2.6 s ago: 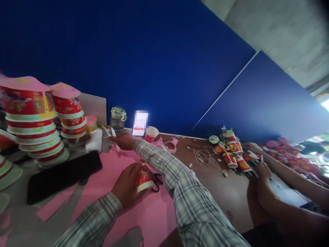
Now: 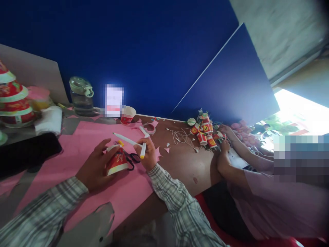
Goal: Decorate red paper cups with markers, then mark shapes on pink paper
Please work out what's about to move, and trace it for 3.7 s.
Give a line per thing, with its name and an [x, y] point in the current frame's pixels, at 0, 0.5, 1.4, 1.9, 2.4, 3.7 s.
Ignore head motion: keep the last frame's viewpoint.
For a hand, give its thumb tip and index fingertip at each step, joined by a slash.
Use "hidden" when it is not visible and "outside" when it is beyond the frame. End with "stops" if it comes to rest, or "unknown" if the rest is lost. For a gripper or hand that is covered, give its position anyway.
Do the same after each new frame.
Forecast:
red paper cup with white rim: [116, 160] [117, 167] [113, 154] stops
white marker with green end: [126, 140] [120, 145] [132, 162] [130, 169] stops
white marker with yellow end: [144, 148] [139, 152] [144, 165] [142, 174] [140, 174] [139, 175]
left hand: [119, 173]/[119, 147] [117, 175]/[114, 143] [119, 171]/[107, 139] stops
right hand: [135, 146]/[138, 145] [129, 156]/[131, 148] [136, 164]/[133, 160] [127, 173]/[128, 169] stops

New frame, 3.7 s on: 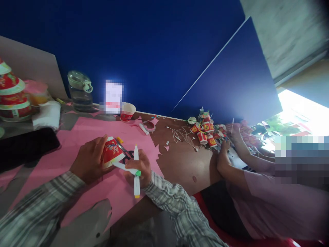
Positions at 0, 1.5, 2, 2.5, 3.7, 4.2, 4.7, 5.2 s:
red paper cup with white rim: [112, 152] hidden hidden [112, 154] [114, 183] [113, 154] stops
white marker with green end: [127, 169] [136, 151] [136, 153] [140, 145] [121, 157] [97, 141] stops
white marker with yellow end: [137, 172] [147, 158] [148, 154] [147, 150] [133, 157] [144, 151] [139, 156] [138, 156]
right hand: [125, 171]/[126, 168] [138, 156]/[140, 152] [139, 151]/[139, 150] [140, 147]/[139, 144] [124, 161]/[119, 154] [139, 151]/[135, 141] [130, 155]/[126, 156] [129, 156]/[125, 158]

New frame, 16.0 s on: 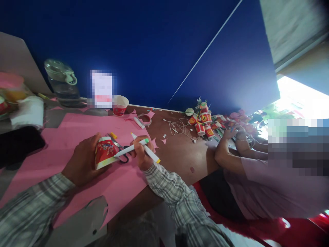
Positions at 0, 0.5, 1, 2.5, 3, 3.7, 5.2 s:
white marker with green end: [131, 148] [129, 149] [131, 132] [92, 144] [91, 144] [91, 144] hidden
white marker with yellow end: [147, 149] [145, 149] [146, 140] [137, 149] [135, 149] [134, 150] [134, 143]
right hand: [135, 143]/[133, 145] [134, 144]/[133, 146] [137, 135]/[136, 133] [126, 148]/[121, 154] [123, 150]/[120, 156] [122, 150]/[120, 156] [126, 141]/[126, 132]

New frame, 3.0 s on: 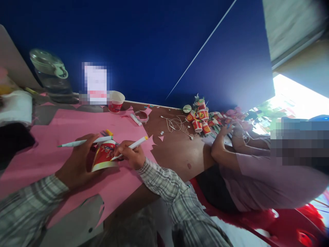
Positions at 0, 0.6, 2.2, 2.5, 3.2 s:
red paper cup with white rim: [104, 156] [104, 156] hidden [102, 149] [102, 150]
white marker with yellow end: [131, 147] [131, 148] [130, 141] [126, 143] [122, 144]
right hand: [119, 148]/[116, 155] [118, 149]/[115, 154] [122, 139]/[122, 129] [114, 147]/[116, 132] [110, 163]/[111, 133]

